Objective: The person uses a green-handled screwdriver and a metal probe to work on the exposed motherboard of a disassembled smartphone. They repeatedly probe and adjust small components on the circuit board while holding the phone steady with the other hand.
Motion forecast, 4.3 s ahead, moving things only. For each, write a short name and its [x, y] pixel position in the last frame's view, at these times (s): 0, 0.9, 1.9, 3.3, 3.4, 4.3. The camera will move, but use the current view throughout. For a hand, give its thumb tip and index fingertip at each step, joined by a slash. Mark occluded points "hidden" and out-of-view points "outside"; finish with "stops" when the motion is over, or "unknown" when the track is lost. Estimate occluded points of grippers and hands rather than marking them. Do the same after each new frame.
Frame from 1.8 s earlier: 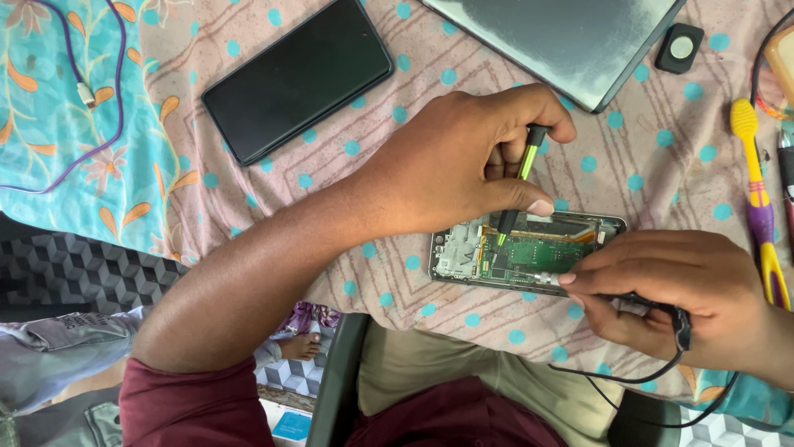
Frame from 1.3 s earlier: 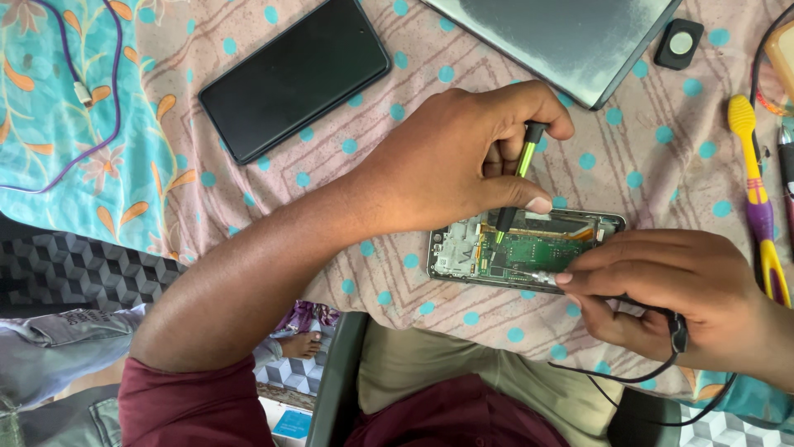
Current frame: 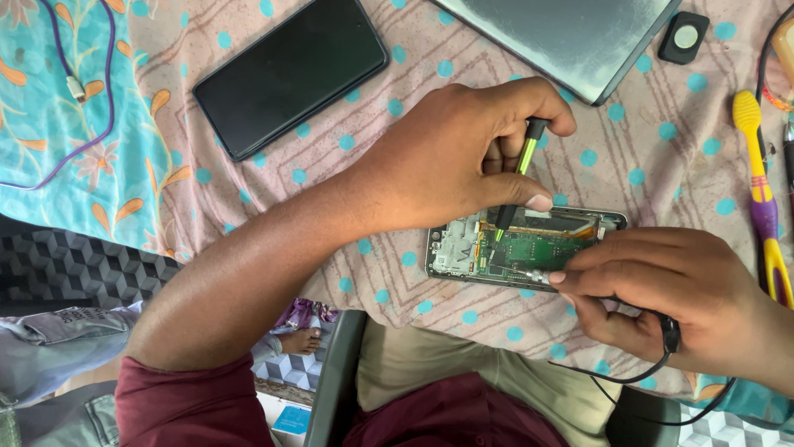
corded metal probe: [597, 288] [600, 288] [604, 290] [583, 320] stops
left hand: [548, 203]/[564, 129] [548, 209]/[562, 138] [547, 210]/[557, 137] [543, 208]/[553, 138] stops
right hand: [576, 308]/[578, 291] [577, 307]/[584, 290] [580, 306]/[587, 287] [571, 324]/[587, 312] [571, 325]/[589, 315] [564, 315]/[573, 308]

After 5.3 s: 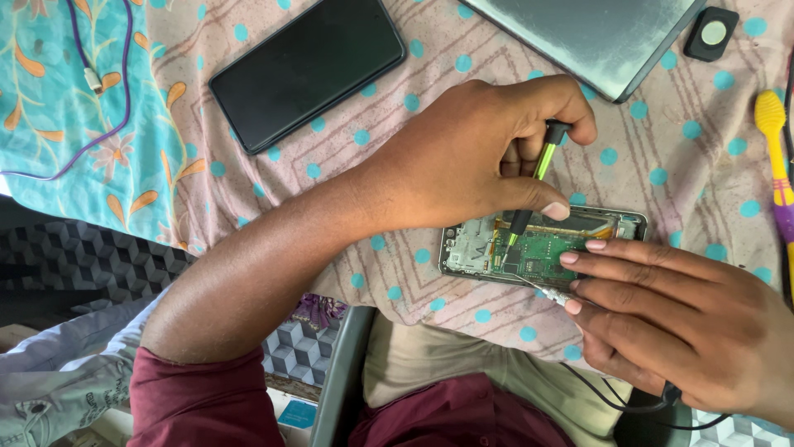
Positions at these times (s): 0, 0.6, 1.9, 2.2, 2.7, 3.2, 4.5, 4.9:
right hand: [588, 322]/[588, 305] [582, 321]/[594, 313] [579, 326]/[595, 313] [583, 326]/[585, 308] [579, 329]/[593, 311] [579, 329]/[588, 308] [590, 318]/[604, 318] [581, 319]/[587, 303]

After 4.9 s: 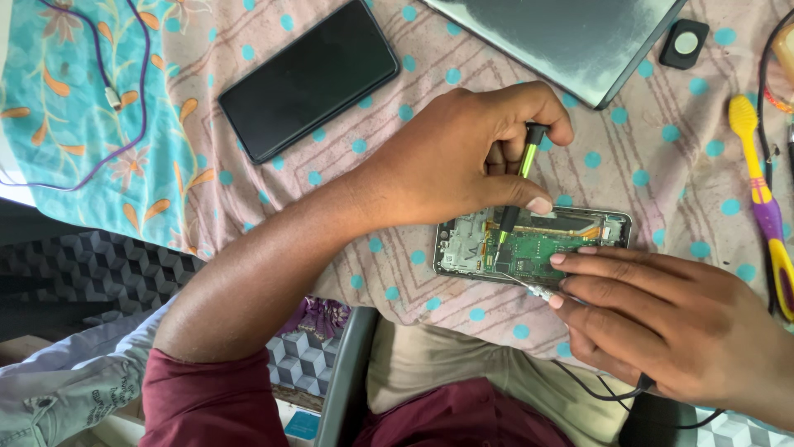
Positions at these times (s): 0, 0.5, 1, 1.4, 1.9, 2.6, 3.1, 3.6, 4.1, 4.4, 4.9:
corded metal probe: [583, 317] [581, 315] [586, 313] [595, 305] [583, 303] [583, 305] [592, 304] [601, 297] [594, 305] stops
right hand: [573, 318]/[579, 303] [585, 325]/[574, 300] [577, 320]/[580, 306] [584, 315]/[585, 296] [585, 314]/[581, 298] [585, 314]/[584, 302] [588, 310]/[593, 303] [588, 308]/[598, 293] [583, 309]/[594, 303] stops

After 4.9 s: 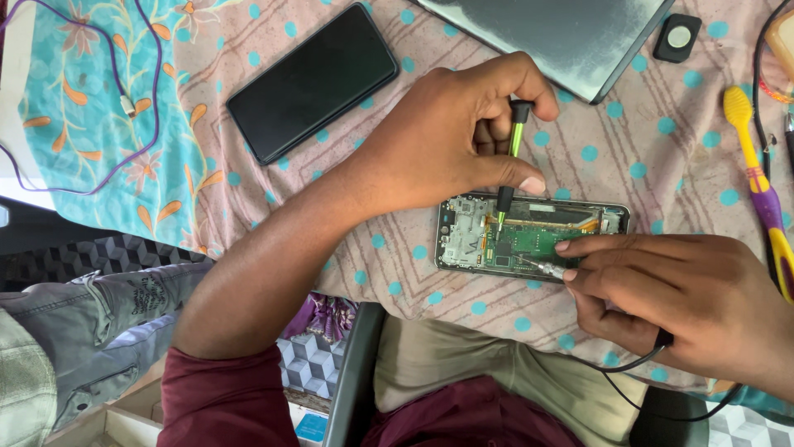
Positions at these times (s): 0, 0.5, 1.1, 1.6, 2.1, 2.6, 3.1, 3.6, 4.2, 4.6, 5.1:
corded metal probe: [594, 292] [594, 292] [594, 293] [592, 294] [590, 294] [590, 295] [588, 298] [581, 292] [572, 300] [567, 305] [584, 287]
left hand: [544, 189]/[543, 113] [546, 191]/[541, 114] [543, 172]/[536, 103] [538, 172]/[535, 105] [537, 171]/[534, 104] [532, 174]/[531, 108] [544, 190]/[555, 109] [544, 191]/[546, 114] [540, 183]/[539, 114] stops

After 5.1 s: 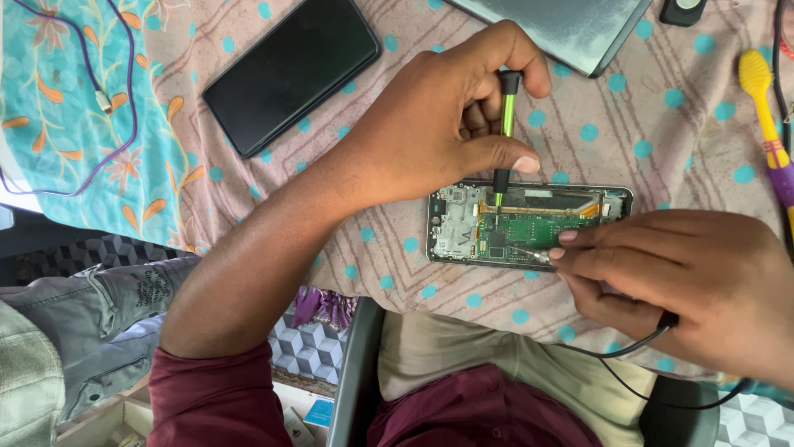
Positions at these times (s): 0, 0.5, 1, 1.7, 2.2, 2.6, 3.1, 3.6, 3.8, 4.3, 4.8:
corded metal probe: [588, 273] [582, 285] [581, 283] [584, 277] [577, 288] [584, 281] [585, 285] [584, 292] [579, 295] [569, 301] [569, 300]
left hand: [543, 163]/[533, 88] [542, 163]/[541, 77] [535, 157]/[537, 72] [540, 165]/[538, 76] [536, 162]/[536, 80] [534, 160]/[538, 81] [533, 160]/[531, 84] stops
right hand: [574, 283]/[580, 266] [584, 305]/[571, 273] [580, 294]/[575, 275] [570, 282]/[572, 272] [571, 290]/[573, 273] [572, 287]/[574, 276] [569, 289]/[583, 285] [571, 297]/[581, 285] [573, 302]/[572, 284] [573, 305]/[559, 280] [573, 304]/[560, 282]

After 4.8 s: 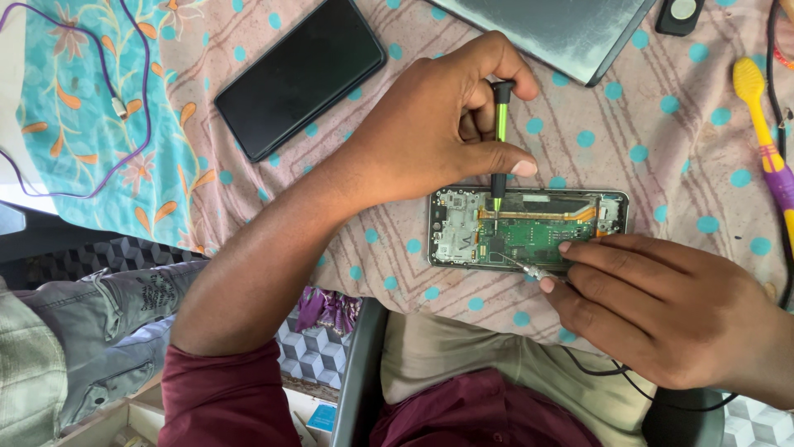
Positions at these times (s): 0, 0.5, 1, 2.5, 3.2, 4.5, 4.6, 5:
left hand: [530, 168]/[527, 93] [530, 169]/[527, 95] [532, 169]/[525, 94] [533, 173]/[526, 98] [531, 169]/[525, 96] [541, 178]/[536, 84] stops

